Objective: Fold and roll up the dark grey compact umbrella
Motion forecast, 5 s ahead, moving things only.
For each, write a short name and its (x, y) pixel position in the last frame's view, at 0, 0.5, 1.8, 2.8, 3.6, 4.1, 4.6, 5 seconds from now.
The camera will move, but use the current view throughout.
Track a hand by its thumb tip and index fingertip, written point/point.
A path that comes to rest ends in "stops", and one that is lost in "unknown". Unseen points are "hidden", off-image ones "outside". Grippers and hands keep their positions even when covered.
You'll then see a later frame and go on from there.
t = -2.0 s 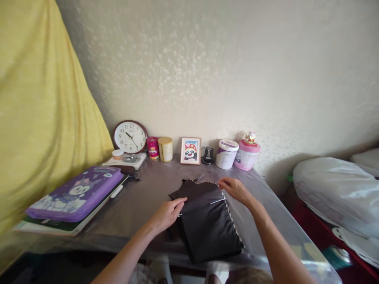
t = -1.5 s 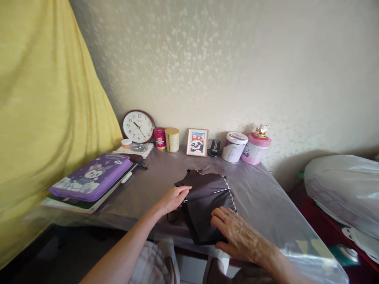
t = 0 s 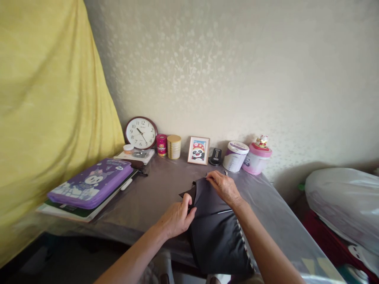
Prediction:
dark grey compact umbrella: (214, 218) (213, 219) (208, 212) (207, 211) (212, 215) stops
left hand: (194, 208)/(192, 205) (194, 209)/(197, 195) (193, 199)/(194, 197) (190, 198)/(194, 192) (197, 207)/(192, 192) (194, 206)/(191, 203) (192, 205)/(193, 202) (192, 204)/(198, 204)
right hand: (209, 178)/(207, 179) (204, 182)/(202, 182) (214, 241)/(215, 231) (224, 238)/(225, 244) (211, 178)/(210, 179) (202, 178)/(201, 177) (199, 193)/(198, 196) (219, 187)/(218, 191)

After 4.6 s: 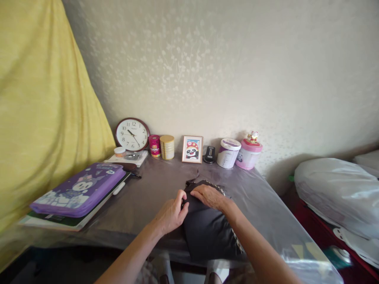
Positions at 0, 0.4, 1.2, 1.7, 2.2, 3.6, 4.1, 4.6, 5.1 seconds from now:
dark grey compact umbrella: (207, 215) (207, 214) (208, 213) (204, 208) (204, 209) (203, 208) (204, 209) (202, 208) (204, 197)
left hand: (187, 203)/(188, 200) (187, 203)/(193, 202) (189, 211)/(191, 197) (189, 205)/(189, 195) (190, 205)/(189, 195) (190, 205)/(186, 184) (191, 207)/(194, 200) (192, 207)/(191, 196) (190, 193)/(190, 185)
right hand: (194, 191)/(193, 194) (213, 184)/(213, 188) (214, 186)/(213, 187) (209, 262)/(208, 246) (213, 244)/(212, 247) (197, 183)/(197, 183) (208, 187)/(208, 190) (212, 216)/(211, 217) (208, 238)/(205, 228)

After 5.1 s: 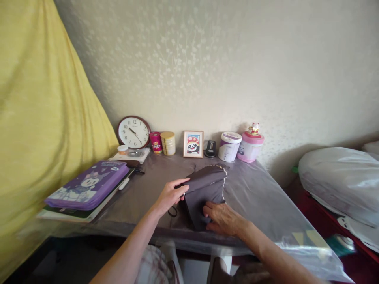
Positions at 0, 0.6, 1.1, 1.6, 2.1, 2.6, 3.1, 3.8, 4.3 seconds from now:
dark grey compact umbrella: (204, 189) (202, 185) (202, 191) (202, 196) (202, 197) (204, 196) (205, 191) (206, 185) (208, 179)
left hand: (190, 185)/(190, 179) (187, 183)/(188, 176) (189, 189)/(193, 183) (194, 195)/(197, 192) (191, 193)/(190, 186) (190, 189)/(191, 186) (189, 193)/(189, 183) (187, 181)/(189, 176) (186, 177)/(189, 172)
right hand: (209, 227)/(206, 218) (211, 213)/(209, 214) (213, 184)/(211, 185) (205, 176)/(203, 177) (198, 184)/(196, 181) (223, 174)/(220, 179) (226, 166)/(223, 167) (230, 191)/(231, 192) (227, 200)/(226, 196)

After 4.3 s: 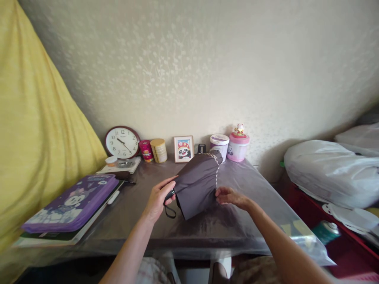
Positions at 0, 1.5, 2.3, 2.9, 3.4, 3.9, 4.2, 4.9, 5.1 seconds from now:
dark grey compact umbrella: (197, 182) (198, 196) (197, 196) (196, 197) (198, 195) (200, 186) (198, 184) (193, 193) (194, 197)
left hand: (175, 183)/(178, 177) (182, 202)/(187, 202) unknown
right hand: (218, 201)/(217, 197) (212, 179)/(212, 179) (205, 179)/(206, 181) (210, 183)/(208, 183) (228, 186)/(226, 187) (214, 202)/(216, 197) (218, 206)/(213, 198) (218, 184)/(215, 183) (217, 182)/(215, 181)

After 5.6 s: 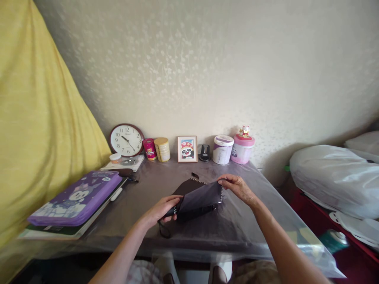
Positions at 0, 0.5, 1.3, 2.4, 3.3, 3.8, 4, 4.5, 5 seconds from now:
dark grey compact umbrella: (198, 198) (198, 197) (196, 201) (195, 199) (197, 187) (192, 189) (192, 191) (193, 199) (195, 202)
left hand: (180, 198)/(185, 198) (182, 201)/(185, 212) (185, 199)/(183, 190) (182, 196)/(184, 189) (181, 185)/(178, 191) (177, 186)/(175, 192) (178, 187)/(177, 193) (181, 191)/(184, 193) (183, 199)/(186, 196)
right hand: (220, 182)/(218, 182) (209, 175)/(209, 176) (196, 193)/(194, 191) (209, 186)/(202, 178) (201, 221)/(201, 213) (210, 197)/(210, 199) (210, 189)/(208, 189) (205, 183)/(202, 184) (203, 182)/(201, 183)

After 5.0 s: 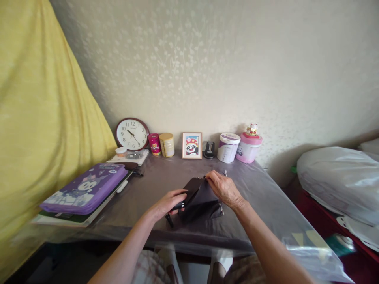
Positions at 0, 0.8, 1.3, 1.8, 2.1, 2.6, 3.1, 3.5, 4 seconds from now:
dark grey compact umbrella: (200, 199) (200, 199) (199, 198) (201, 189) (200, 185) (201, 185) (199, 185) (196, 180) (199, 186)
left hand: (188, 195)/(191, 192) (191, 198)/(190, 193) (188, 193)/(186, 183) (183, 182)/(186, 179) (184, 180)/(187, 178) (184, 180)/(187, 177) (183, 180)/(186, 177) (179, 179)/(182, 176) (181, 181)/(186, 181)
right hand: (209, 179)/(207, 180) (202, 179)/(200, 178) (209, 182)/(210, 186) (222, 188)/(224, 194) (219, 204)/(217, 201) (205, 211)/(206, 213) (206, 208)/(205, 208) (216, 197)/(209, 192) (217, 178)/(212, 176)

